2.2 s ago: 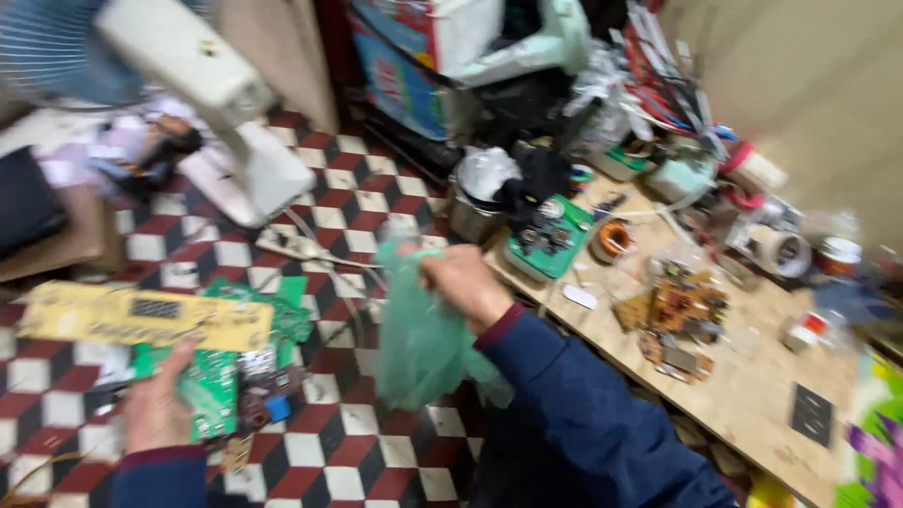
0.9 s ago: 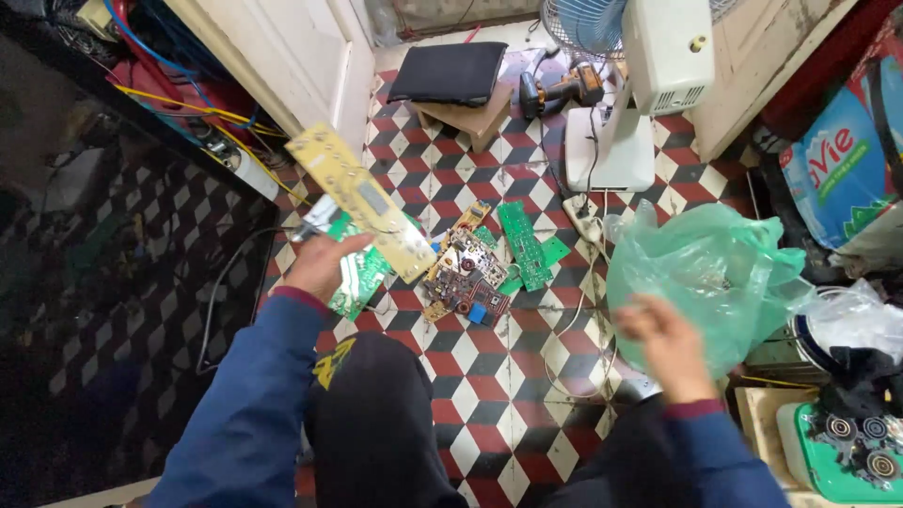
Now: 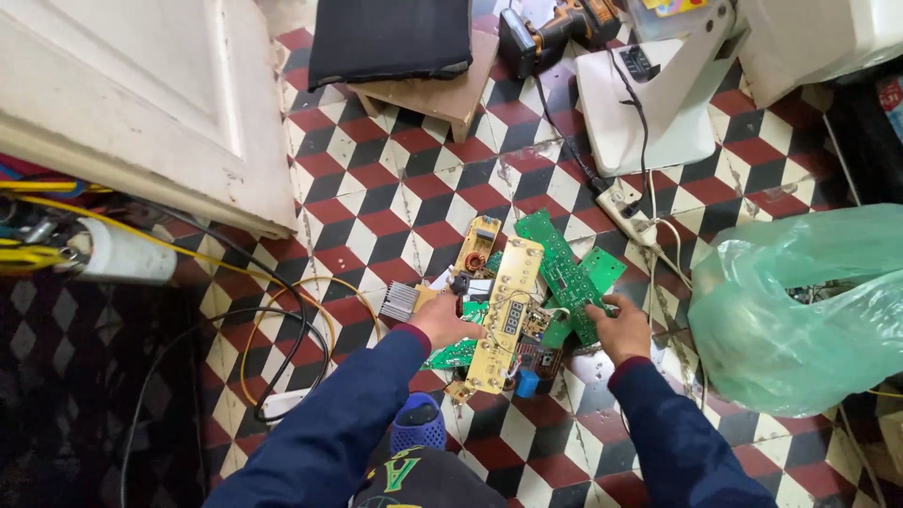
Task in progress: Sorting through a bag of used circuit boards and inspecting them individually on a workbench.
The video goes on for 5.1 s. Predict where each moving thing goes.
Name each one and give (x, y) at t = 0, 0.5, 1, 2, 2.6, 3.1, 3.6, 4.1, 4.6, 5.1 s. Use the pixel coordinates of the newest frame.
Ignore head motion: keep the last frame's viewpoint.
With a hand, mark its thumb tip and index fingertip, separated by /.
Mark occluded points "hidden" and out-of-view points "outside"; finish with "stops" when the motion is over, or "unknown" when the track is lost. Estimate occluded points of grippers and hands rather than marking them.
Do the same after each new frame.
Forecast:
long yellow display circuit board: (505, 315) (512, 335) (512, 335) (512, 335) (535, 296) (543, 323) (545, 343) (779, 242) hidden hidden
circuit board with heatsink and red coil: (451, 332) (456, 343) (461, 354) (461, 354) (475, 324) (473, 364) (464, 376) (426, 413) (372, 219) hidden
bunch of assorted circuit boards: (533, 353) (533, 353) (533, 353) (547, 344) (561, 337) (562, 343) (560, 346) (572, 324) outside hidden
long green circuit board: (560, 275) (560, 283) (546, 307) (579, 271) (579, 271) (578, 267) (568, 267) (568, 193) outside hidden
left hand: (484, 337)/(460, 321) (470, 333)/(449, 308) (412, 354)/(414, 360) (456, 358)/(440, 354) (496, 292)/(469, 259) (488, 317)/(486, 311) (481, 328)/(478, 314) (445, 326)/(432, 297) unknown
right hand: (586, 308)/(602, 302) (586, 347)/(591, 335) (599, 373)/(595, 363) (569, 327)/(571, 328) (585, 365)/(575, 357) (579, 346)/(567, 352) (567, 349)/(558, 347) (595, 330)/(585, 349) outside/(802, 13) unknown

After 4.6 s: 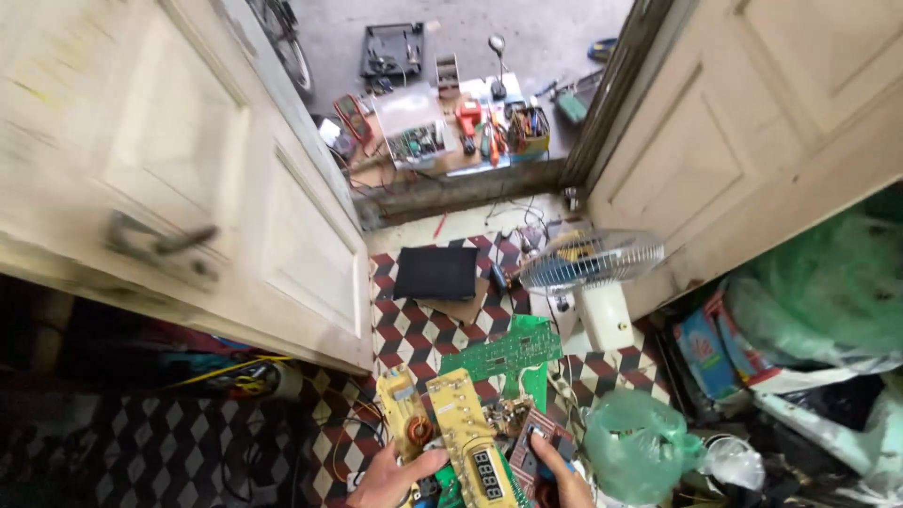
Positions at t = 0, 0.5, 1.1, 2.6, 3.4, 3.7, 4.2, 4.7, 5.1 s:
long yellow display circuit board: (473, 452) (399, 214) (290, 43) outside outside outside (528, 54) (529, 50) (522, 44)
circuit board with heatsink and red coil: (446, 487) (454, 401) (312, 310) (389, 133) (438, 112) (495, 96) (526, 104) (535, 103) (532, 89)
bunch of assorted circuit boards: (529, 437) (537, 309) (379, 206) (437, 76) (480, 59) (525, 50) (550, 75) (546, 79) (524, 77)
long green circuit board: (501, 353) (512, 230) (349, 142) (432, 29) (476, 19) (519, 11) (542, 45) (515, 64) (515, 64)
left hand: (438, 456)/(432, 444) (439, 324)/(444, 321) (288, 245)/(297, 260) (388, 91)/(390, 106) (443, 65)/(443, 86) (508, 48)/(504, 68) (540, 72)/(536, 81) (539, 75)/(531, 95) (535, 69)/(527, 88)
right hand: (541, 443)/(530, 449) (548, 321)/(531, 333) (386, 199)/(384, 212) (446, 89)/(442, 102) (485, 80)/(482, 91) (540, 75)/(540, 100) (565, 97)/(570, 114) (567, 91)/(582, 109) (546, 92)/(557, 90)

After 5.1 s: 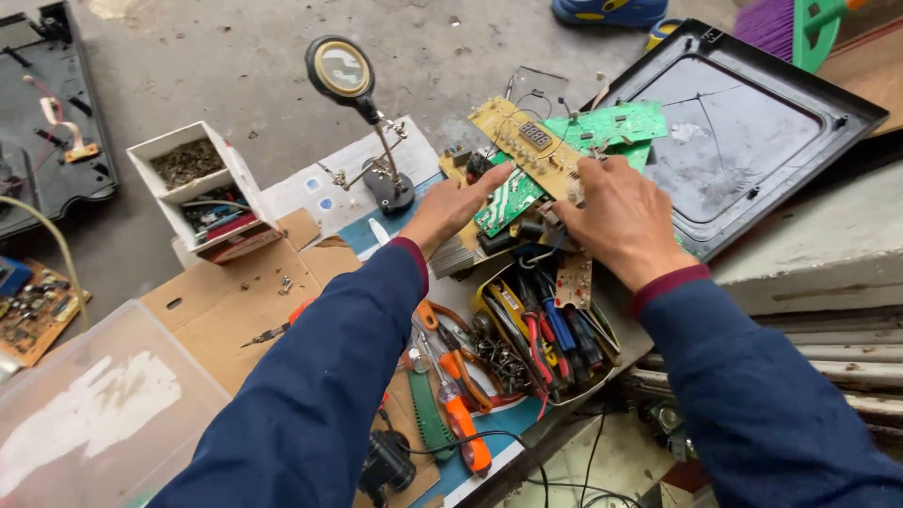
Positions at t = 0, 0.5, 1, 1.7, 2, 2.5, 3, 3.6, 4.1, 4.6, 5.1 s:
long yellow display circuit board: (533, 148) (626, 60) (562, 32) (460, 300) (410, 498) outside outside outside outside outside outside
circuit board with heatsink and red coil: (505, 202) (533, 177) (559, 292) (490, 430) outside outside outside outside outside outside outside
left hand: (519, 160)/(469, 185) (383, 230)/(365, 211) (529, 364)/(469, 255) (515, 470)/(485, 395) outside/(462, 489) outside outside outside outside outside outside
right hand: (565, 204)/(584, 178) (693, 104)/(679, 101) (728, 183)/(672, 128) (626, 467)/(549, 391) outside outside outside outside outside outside outside

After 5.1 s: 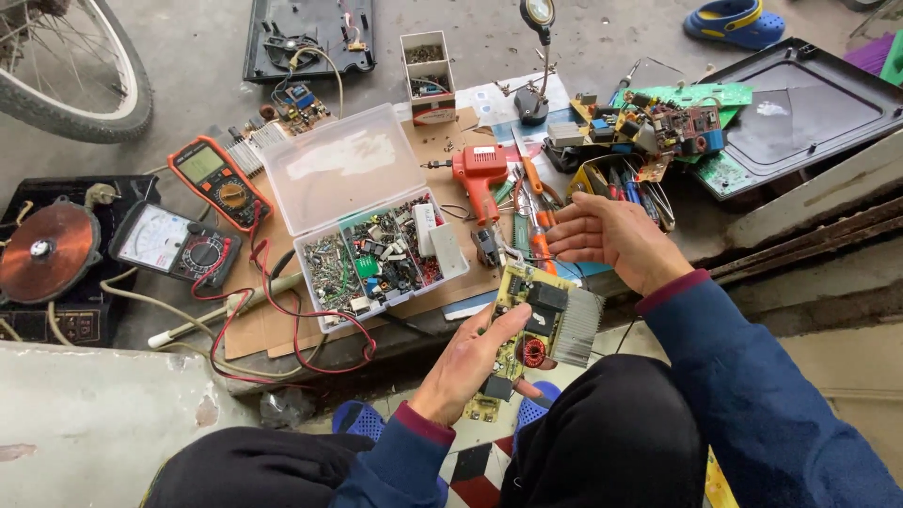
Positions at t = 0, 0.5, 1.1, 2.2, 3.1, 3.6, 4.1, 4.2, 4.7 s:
long yellow display circuit board: (502, 246) (484, 263) (542, 286) (550, 292) (551, 290) (543, 291) (529, 291) (522, 291) (490, 319)
circuit board with heatsink and red coil: (533, 332) (538, 378) (474, 374) (484, 380) (492, 379) (485, 384) (474, 378) (470, 377) (459, 389)
thin black wire with white sleeve: hidden hidden (604, 358) (598, 357) (602, 357) (595, 363) (577, 352) (570, 351) (531, 342)
left hand: (532, 307)/(529, 288) (504, 362)/(545, 357) (458, 356)/(487, 347) (471, 348)/(506, 356) (465, 366)/(490, 369) (456, 366)/(480, 369) (453, 363)/(475, 356) (469, 366)/(473, 336) (451, 332)/(455, 305)
right hand: (576, 195)/(557, 217) (515, 236)/(471, 288) (537, 270)/(523, 262) (544, 267)/(533, 261) (547, 264)/(536, 251) (540, 267)/(529, 252) (536, 256)/(515, 256) (529, 265)/(508, 252) (498, 310)/(467, 277)

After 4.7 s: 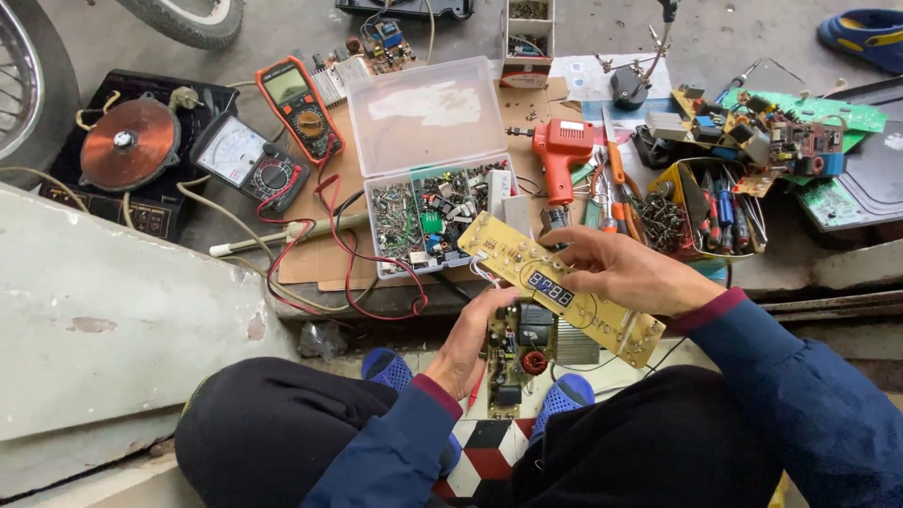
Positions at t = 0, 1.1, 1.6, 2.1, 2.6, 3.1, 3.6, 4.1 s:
long yellow display circuit board: (559, 289) (508, 257) (495, 261) (500, 261) (506, 260) (505, 263) (499, 260) (481, 249)
circuit board with heatsink and red coil: (522, 353) (531, 342) (521, 346) (531, 344) (525, 340) (527, 351) (521, 352) (509, 336)
thin black wire with white sleeve: (600, 322) hidden (534, 251) (535, 247) (520, 244) (540, 277) (548, 306) (545, 252)
left hand: (535, 294)/(527, 266) (496, 286)/(507, 278) (487, 275)/(510, 285) (496, 277)/(517, 297) (497, 290)/(504, 271) (499, 289)/(516, 286) (488, 268)/(500, 302) (461, 262)/(474, 269)
right hand: (573, 282)/(541, 240) (552, 262)/(555, 244) (556, 260)/(563, 248) (555, 260)/(560, 264) (547, 257)/(541, 243) (542, 242)/(550, 242) (548, 295)/(547, 300) (577, 284)/(573, 276)

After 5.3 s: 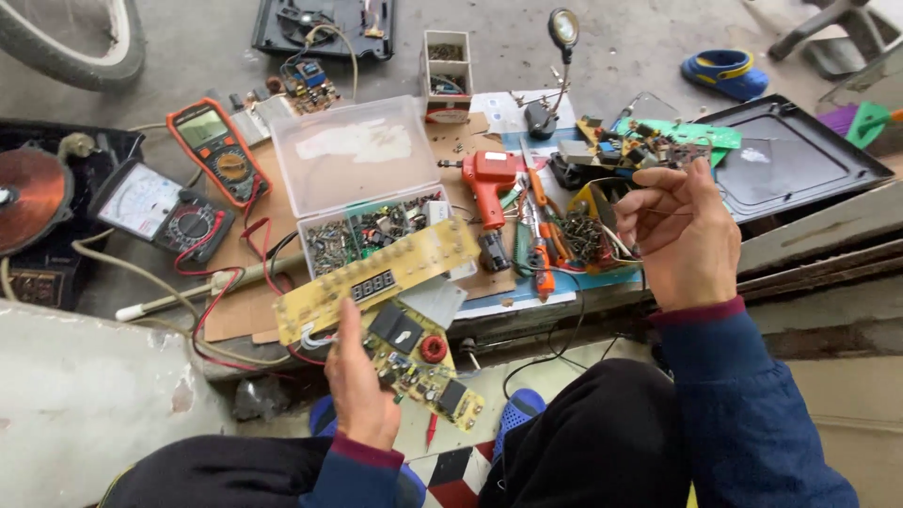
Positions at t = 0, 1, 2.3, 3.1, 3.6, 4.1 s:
long yellow display circuit board: (377, 281) (444, 273) (492, 288) (129, 60) (294, 236) (252, 267)
circuit board with heatsink and red coil: (413, 356) (462, 350) (505, 372) (187, 179) (292, 320) (265, 336)
thin black wire with white sleeve: (618, 243) (794, 406) hidden hidden hidden hidden
clear plastic parts box with lid: (370, 202) (370, 202) (370, 202) (365, 178) (378, 192) (378, 192)
white rectangular block with label: (439, 213) (439, 213) (439, 213) (439, 213) (439, 213) (406, 242)
left hand: (346, 308)/(376, 304) (421, 292)/(437, 284) (452, 310)/(473, 310) (66, 78)/(106, 101) (247, 260)/(267, 260) (216, 295)/(239, 296)
right hand: (705, 163)/(649, 176) outside/(870, 404) (642, 331)/(629, 340) (414, 91)/(425, 111) (456, 250)/(464, 220) (404, 221)/(409, 207)

